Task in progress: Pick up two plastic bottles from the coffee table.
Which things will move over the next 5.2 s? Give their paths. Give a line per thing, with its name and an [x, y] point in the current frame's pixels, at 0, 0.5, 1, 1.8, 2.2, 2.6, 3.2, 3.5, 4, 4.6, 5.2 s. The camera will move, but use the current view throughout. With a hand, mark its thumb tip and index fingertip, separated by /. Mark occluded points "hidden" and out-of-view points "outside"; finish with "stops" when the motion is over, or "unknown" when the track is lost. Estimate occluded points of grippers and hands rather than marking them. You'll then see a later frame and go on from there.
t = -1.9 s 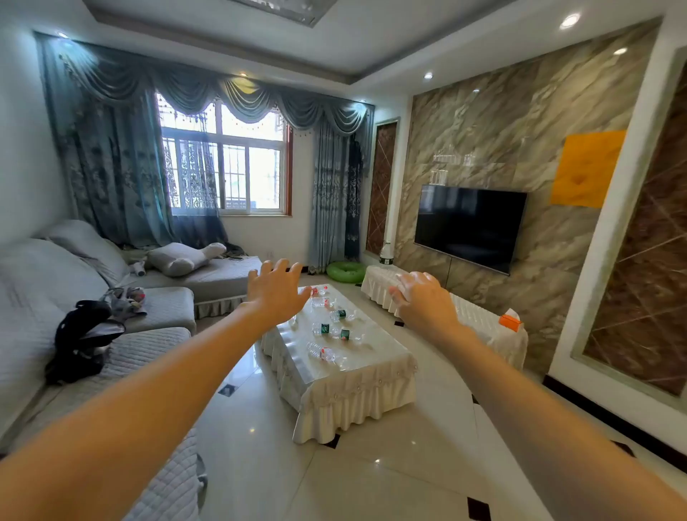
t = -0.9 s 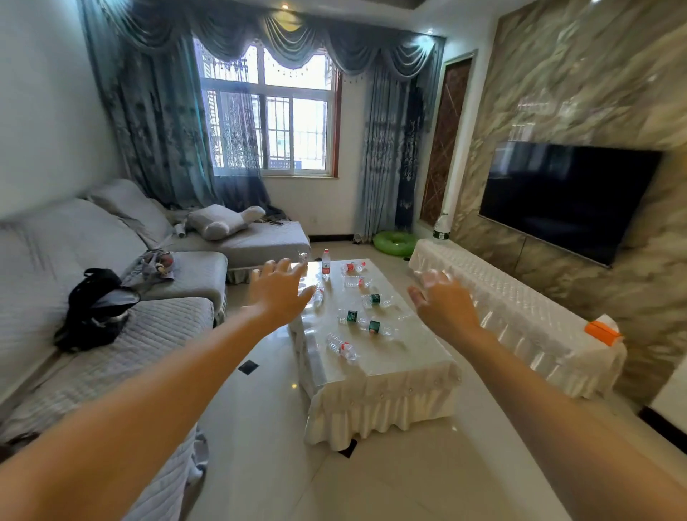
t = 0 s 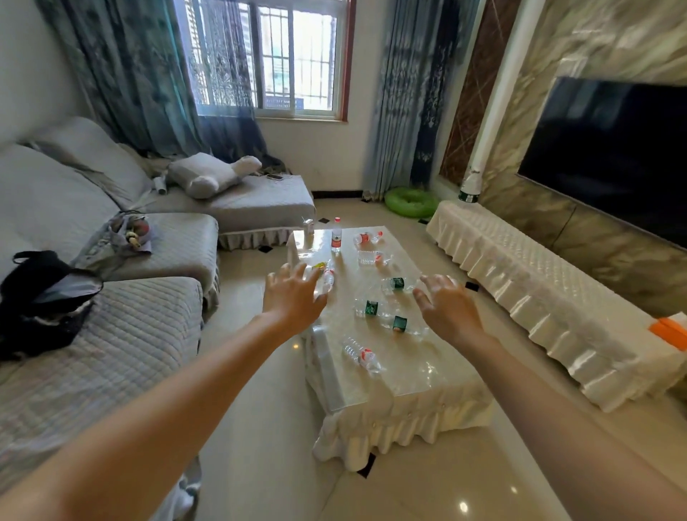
red-capped clear bottle with red label: [336, 236] [336, 236] [336, 236] [336, 236] [336, 236] [336, 236] [336, 236] [336, 236] [337, 235] [333, 238] [327, 215]
white-capped clear bottle with red and white label: [327, 281] [327, 281] [327, 281] [327, 281] [327, 281] [327, 281] [327, 281] [327, 281] [332, 263] [333, 249] [339, 224]
left hand: [326, 290]/[320, 262] [309, 248]/[302, 233] [275, 231]/[270, 221] [287, 210]/[286, 204] [300, 210]/[301, 206] [312, 211]/[319, 206] [332, 228]/[343, 219] [336, 228]/[345, 222] [334, 226]/[343, 222] [331, 231]/[339, 227] [326, 207]/[331, 202]
right hand: [417, 287]/[422, 274] [377, 245]/[380, 239] [327, 230]/[332, 227] [318, 220]/[323, 220] [324, 226]/[331, 227] [328, 239]/[337, 241] [327, 268]/[339, 272] [320, 277]/[334, 279] [325, 260]/[338, 259] [328, 241]/[339, 242] [331, 218]/[343, 214]

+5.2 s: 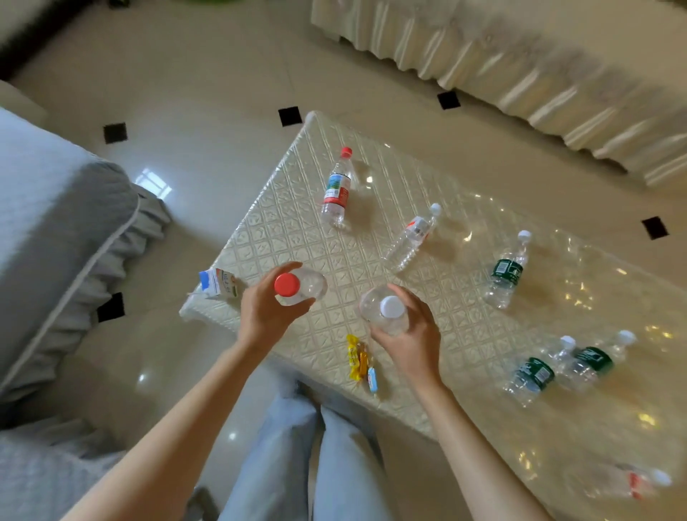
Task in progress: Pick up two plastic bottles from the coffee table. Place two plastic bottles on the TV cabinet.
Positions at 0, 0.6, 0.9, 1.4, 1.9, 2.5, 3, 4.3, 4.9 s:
red-capped clear bottle with red label: [301, 285] outside outside outside outside outside outside outside outside
white-capped clear bottle with red and white label: [383, 308] [160, 305] outside outside outside outside outside outside outside
left hand: [315, 303]/[300, 267] outside outside outside outside outside outside outside outside
right hand: [371, 329]/[390, 287] [113, 359]/[103, 281] outside outside outside outside outside outside outside

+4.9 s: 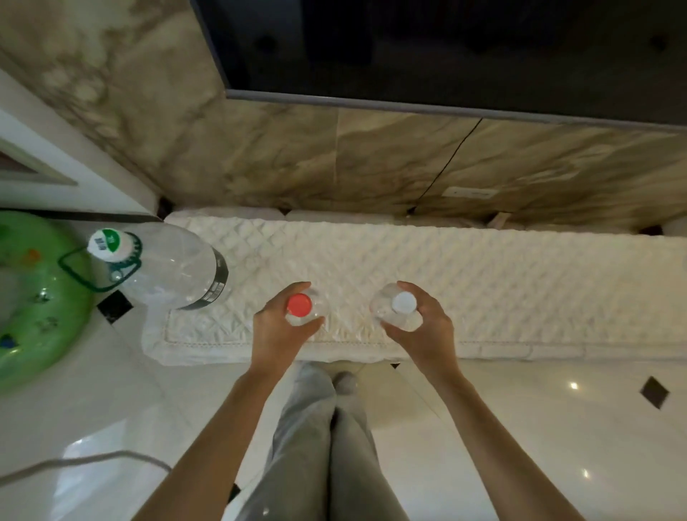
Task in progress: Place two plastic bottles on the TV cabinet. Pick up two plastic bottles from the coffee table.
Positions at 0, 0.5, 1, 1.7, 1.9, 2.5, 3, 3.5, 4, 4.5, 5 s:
red-capped clear bottle with red label: [302, 307] [304, 269] [306, 282] [309, 281] [309, 281] [309, 281] [309, 281] hidden hidden hidden hidden
white-capped clear bottle with red and white label: [394, 304] [378, 273] [369, 277] [366, 276] [366, 276] [366, 276] [366, 276] hidden hidden hidden hidden
left hand: [324, 322]/[311, 286] [321, 277]/[308, 252] [320, 290]/[310, 264] [316, 283]/[308, 252] [319, 291]/[316, 269] [452, 417]/[458, 384] outside outside outside outside outside
right hand: [380, 323]/[400, 284] [364, 283]/[379, 255] [360, 285]/[371, 260] [375, 295]/[400, 270] [412, 320]/[429, 307] outside outside outside outside outside outside

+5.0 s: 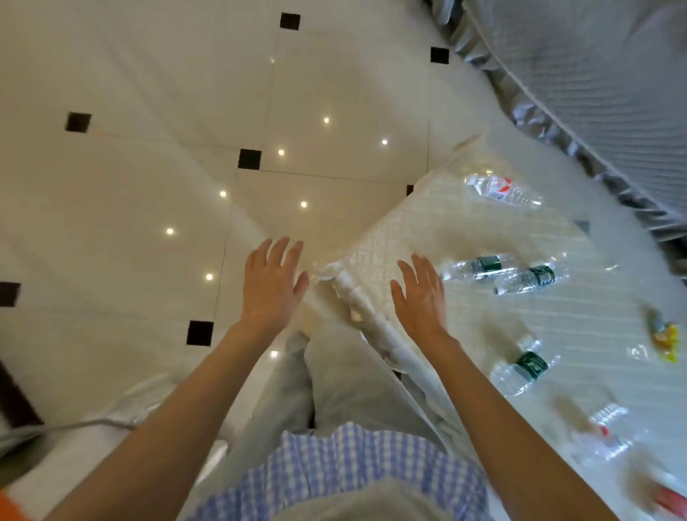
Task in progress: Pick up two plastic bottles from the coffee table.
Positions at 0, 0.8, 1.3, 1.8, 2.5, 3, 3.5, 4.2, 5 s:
white-capped clear bottle with red and white label: [502, 189] [502, 189] [502, 189] [502, 189] [502, 189] [519, 178] [542, 173] [545, 187] [582, 134]
clear bottle with green label: [483, 266] [483, 266] [483, 266] [483, 266] [483, 266] [505, 250] [524, 225] [528, 225] [525, 174]
left hand: [301, 275]/[294, 247] [374, 113]/[383, 96] [446, 81]/[456, 80] [482, 144]/[504, 140] [474, 192]/[502, 177] [490, 169]/[513, 164] [526, 166]/[544, 166] [531, 191]/[559, 193] [559, 128]/[604, 142]
right hand: [397, 282]/[402, 267] [428, 199]/[447, 194] [460, 180]/[479, 187] [479, 223]/[495, 233] [455, 261]/[482, 272] [475, 246]/[493, 258] [506, 222]/[527, 231] [519, 215]/[537, 231] [509, 165]/[531, 183]

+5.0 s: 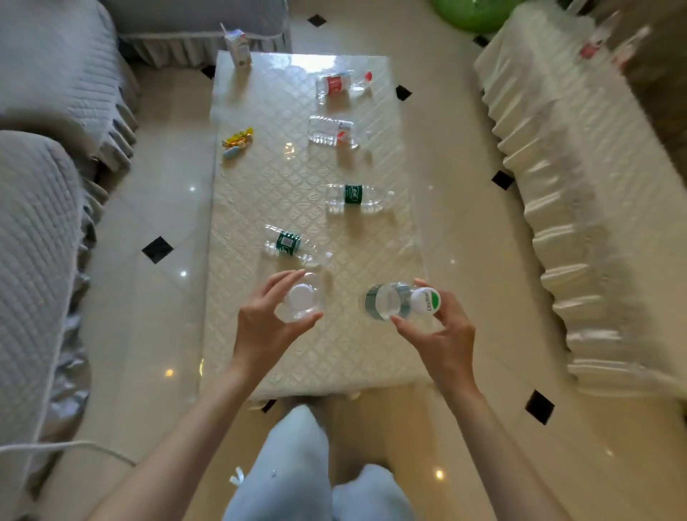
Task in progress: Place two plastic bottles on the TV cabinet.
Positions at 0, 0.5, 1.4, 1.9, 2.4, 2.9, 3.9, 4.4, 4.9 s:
white-capped clear bottle with red and white label: [302, 297] [511, 419] outside outside outside [657, 32] [648, 31] [624, 72] [617, 85]
clear bottle with green label: [396, 301] outside outside outside outside outside [686, 49] [653, 94] [639, 109]
left hand: [321, 318]/[304, 274] [568, 497]/[560, 419] outside outside outside outside/[686, 1] [662, 25]/[666, 12] [634, 65]/[642, 59] [626, 79]/[634, 73]
right hand: [393, 320]/[413, 288] outside outside outside outside outside [684, 42]/outside [654, 80]/[671, 80] [643, 95]/[658, 97]

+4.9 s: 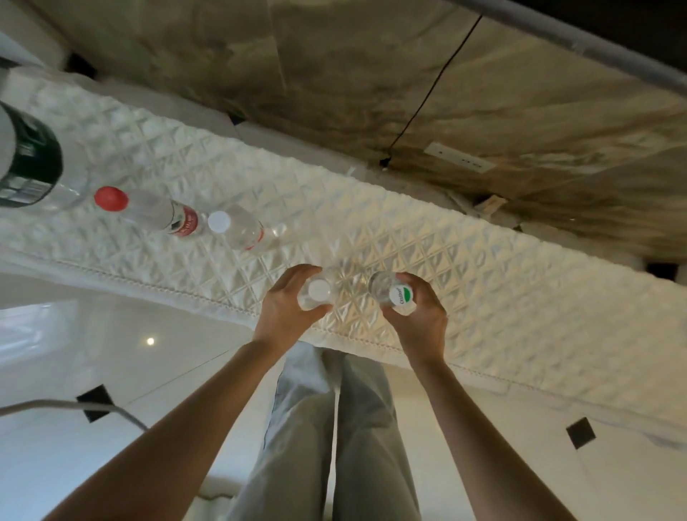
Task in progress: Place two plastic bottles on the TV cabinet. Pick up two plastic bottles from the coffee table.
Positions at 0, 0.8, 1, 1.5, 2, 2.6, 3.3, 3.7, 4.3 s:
left hand: [329, 310]/[318, 272] [310, 308]/[289, 269] [251, 338]/[239, 315] outside outside outside outside outside outside
right hand: [382, 302]/[399, 277] [382, 303]/[394, 264] [369, 300]/[368, 259] [278, 427]/[266, 377] outside outside outside outside outside

